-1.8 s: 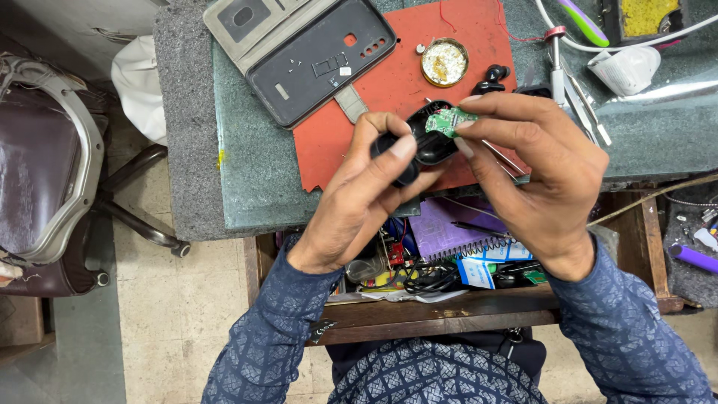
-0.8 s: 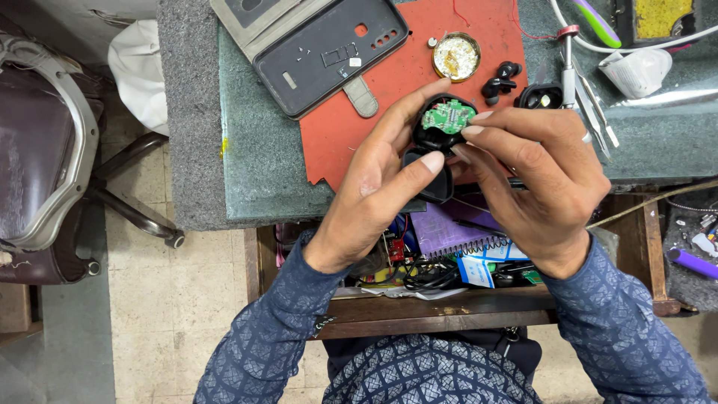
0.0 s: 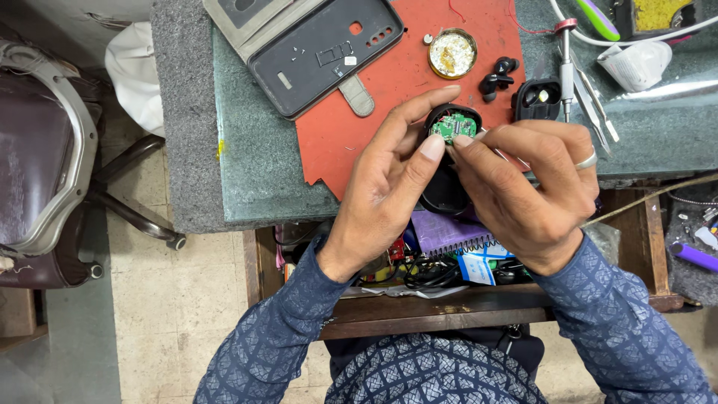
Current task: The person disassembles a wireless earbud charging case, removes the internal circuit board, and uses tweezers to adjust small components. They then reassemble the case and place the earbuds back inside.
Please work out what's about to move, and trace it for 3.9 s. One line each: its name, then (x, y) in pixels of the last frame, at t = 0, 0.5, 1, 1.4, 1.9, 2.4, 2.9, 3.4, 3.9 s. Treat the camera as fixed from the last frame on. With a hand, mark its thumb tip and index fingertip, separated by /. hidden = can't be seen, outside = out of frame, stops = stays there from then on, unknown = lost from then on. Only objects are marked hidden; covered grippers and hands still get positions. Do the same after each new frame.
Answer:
black earbud charging case with hinged lid: (449, 159) (448, 159) (448, 162) (448, 164) (445, 167) (444, 168) (442, 169) (447, 163) (436, 170)
small green circuit board: (454, 128) (454, 127) (455, 128) (453, 128) (452, 132) (452, 133) (451, 135) (458, 128) (468, 134)
left hand: (437, 146)/(447, 100) (435, 145)/(445, 100) (435, 144)/(444, 103) (435, 145)/(444, 106) (437, 150)/(445, 109) (434, 150)/(445, 112) (432, 153)/(443, 113) (431, 154)/(440, 115) (433, 147)/(439, 127)
right hand: (464, 148)/(462, 138) (459, 145)/(463, 136) (460, 145)/(462, 138) (460, 145)/(475, 130) (460, 151)/(472, 141) (460, 151)/(456, 139) (459, 156)/(453, 139) (482, 144)/(481, 130) (483, 144)/(485, 137)

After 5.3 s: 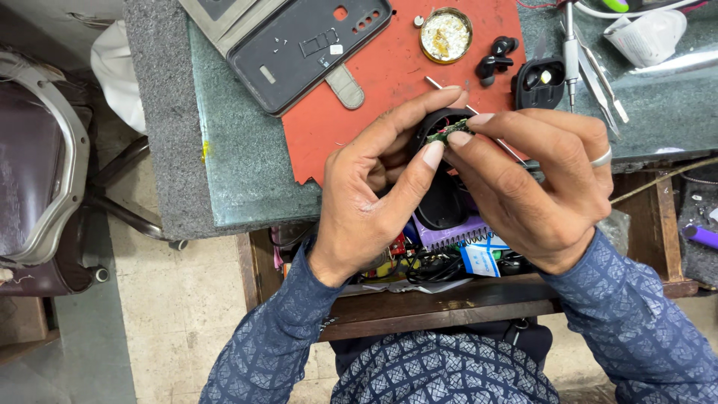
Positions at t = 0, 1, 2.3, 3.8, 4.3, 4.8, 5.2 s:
black earbud charging case with hinged lid: (442, 166) (443, 165) (423, 173) (385, 122) (384, 118) (379, 126) (381, 125)
small green circuit board: (451, 131) (454, 141) (437, 145) (412, 125) (406, 129) stops
left hand: (434, 152)/(445, 105) (440, 164)/(446, 105) (416, 148)/(411, 127) (368, 151)/(391, 128) (384, 160)/(402, 134) (399, 176)/(403, 143) (388, 173)/(401, 145)
right hand: (456, 147)/(454, 135) (451, 159)/(474, 119) (496, 123)/(489, 104) (465, 174)/(422, 138) (444, 194)/(412, 149) (436, 172)/(398, 123) (430, 171)/(401, 122)

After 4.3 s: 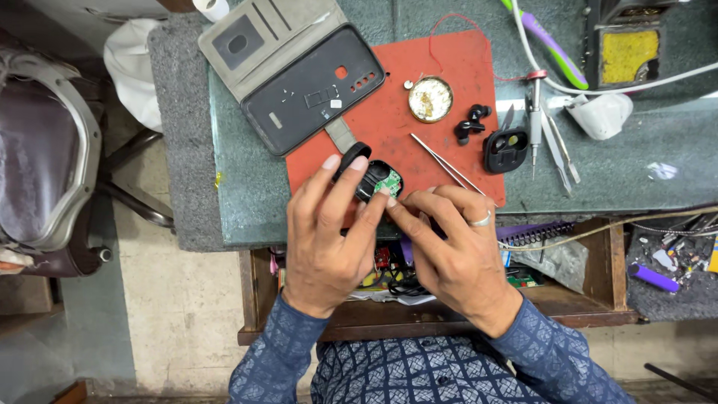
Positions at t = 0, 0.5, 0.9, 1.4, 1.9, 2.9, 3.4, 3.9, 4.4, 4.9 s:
gray precision screwdriver with red cap: (535, 121) (535, 121) (535, 121) (535, 121) (535, 121) (536, 117) (587, 91) (517, 87) (334, 48) (333, 52)
left hand: (369, 208)/(383, 191) (381, 217)/(385, 194) (372, 214)/(383, 196) (372, 212)/(384, 195) (374, 212)/(386, 195) (379, 216)/(380, 197) (386, 216)/(383, 192) (387, 213)/(383, 189) stops
right hand: (416, 237)/(391, 203) (411, 219)/(381, 180) (406, 219)/(383, 180) (401, 215)/(382, 179) (409, 219)/(395, 187) (541, 138)/(559, 121) (575, 124)/(591, 102) (476, 104)/(503, 82) (323, 64)/(335, 5) (319, 65)/outside

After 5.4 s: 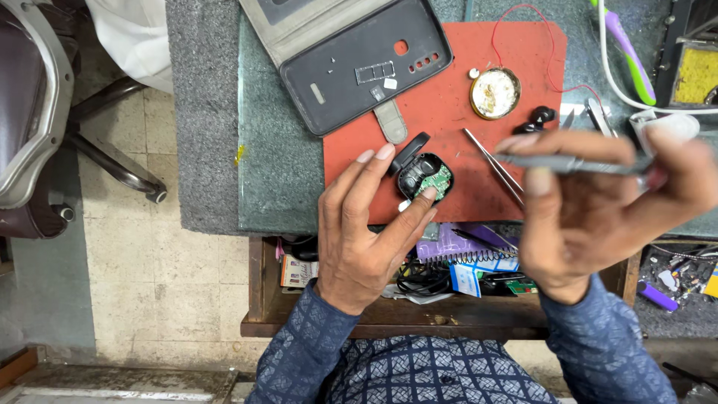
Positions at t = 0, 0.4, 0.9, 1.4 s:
gray precision screwdriver with red cap: (578, 165) (517, 196) (512, 195) (506, 197)
right hand: (538, 154)/(633, 137) (489, 188)/(553, 173) (486, 188)/(546, 170) (482, 193)/(532, 176)

